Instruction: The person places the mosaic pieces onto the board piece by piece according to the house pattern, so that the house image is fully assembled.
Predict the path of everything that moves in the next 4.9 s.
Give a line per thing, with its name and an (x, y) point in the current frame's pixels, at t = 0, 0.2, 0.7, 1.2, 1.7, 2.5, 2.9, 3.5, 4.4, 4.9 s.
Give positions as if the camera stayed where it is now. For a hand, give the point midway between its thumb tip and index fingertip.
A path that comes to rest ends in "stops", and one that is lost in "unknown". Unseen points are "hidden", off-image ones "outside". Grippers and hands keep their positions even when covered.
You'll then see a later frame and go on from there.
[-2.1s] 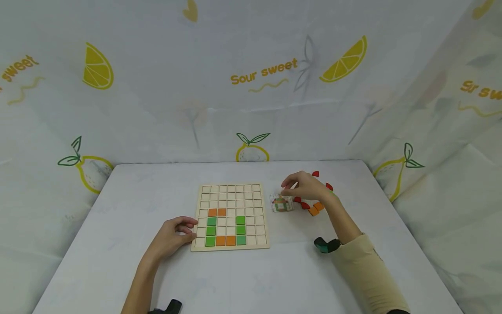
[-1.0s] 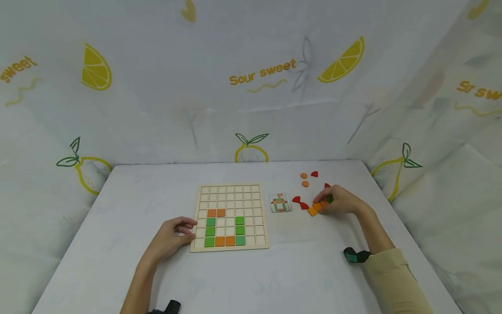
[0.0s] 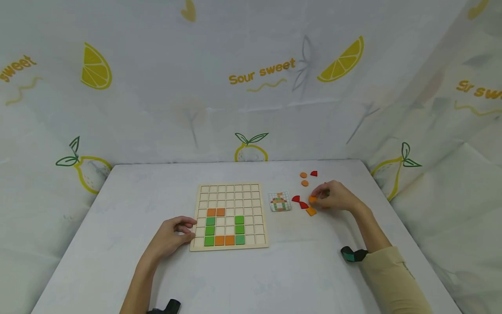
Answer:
bright orange square tile: (312, 200) (305, 198) (279, 196) (254, 201) (234, 207) (230, 212) stops
right hand: (318, 203) (312, 200) (285, 200) (258, 203) (239, 212) (238, 213) (239, 212) (256, 201) (321, 200) (330, 207)

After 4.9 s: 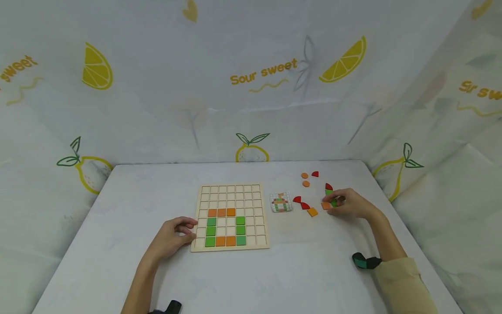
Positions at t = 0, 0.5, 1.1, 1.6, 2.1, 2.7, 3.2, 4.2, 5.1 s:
pale orange square tile: (326, 206) (327, 206) (325, 207) (311, 199) (278, 200) (245, 208) (240, 212) stops
right hand: (332, 208) (332, 209) (331, 208) (318, 203) (284, 203) (251, 212) (245, 214) (265, 202) (309, 206)

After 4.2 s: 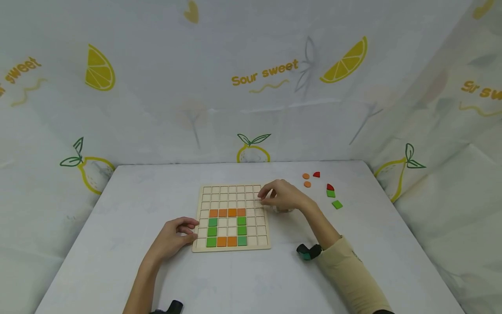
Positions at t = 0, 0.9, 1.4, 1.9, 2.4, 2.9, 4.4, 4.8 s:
red quarter-circle tile: hidden (305, 205) (305, 206) (304, 204) (286, 199) (260, 205) (249, 210) (250, 211)
right hand: (266, 202) (310, 207) (310, 208) (309, 208) (291, 203) (264, 209) (253, 214) (255, 214)

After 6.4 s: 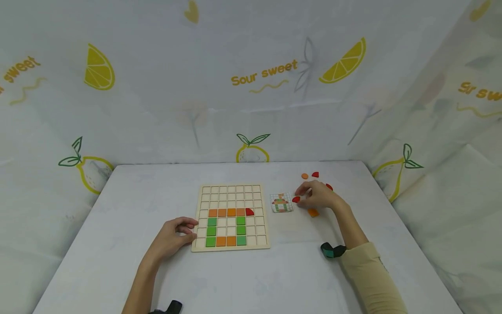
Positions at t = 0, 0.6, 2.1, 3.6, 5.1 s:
red quarter-circle tile: (296, 200) (297, 199) (229, 202) (204, 213) (204, 214)
right hand: (304, 201) (305, 202) (237, 206) (210, 215) (273, 185)

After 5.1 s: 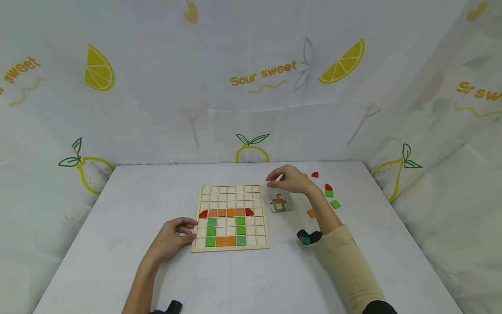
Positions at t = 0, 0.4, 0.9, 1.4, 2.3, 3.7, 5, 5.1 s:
red quarter-circle tile: (315, 174) (315, 174) (315, 174) (315, 174) (315, 174) (313, 176) (234, 187) (229, 192)
right hand: (273, 185) (294, 185) (318, 191) (328, 198) (335, 187) (322, 178) (242, 190) (237, 194)

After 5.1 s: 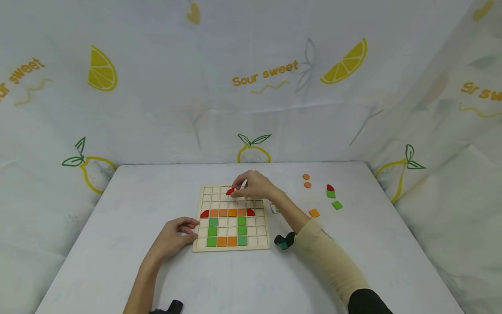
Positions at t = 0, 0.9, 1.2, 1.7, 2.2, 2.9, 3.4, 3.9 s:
red quarter-circle tile: (230, 192) (215, 205) stops
right hand: (238, 194) (221, 206) (223, 204) (237, 192) (270, 180) (322, 188) (338, 196) (337, 197)

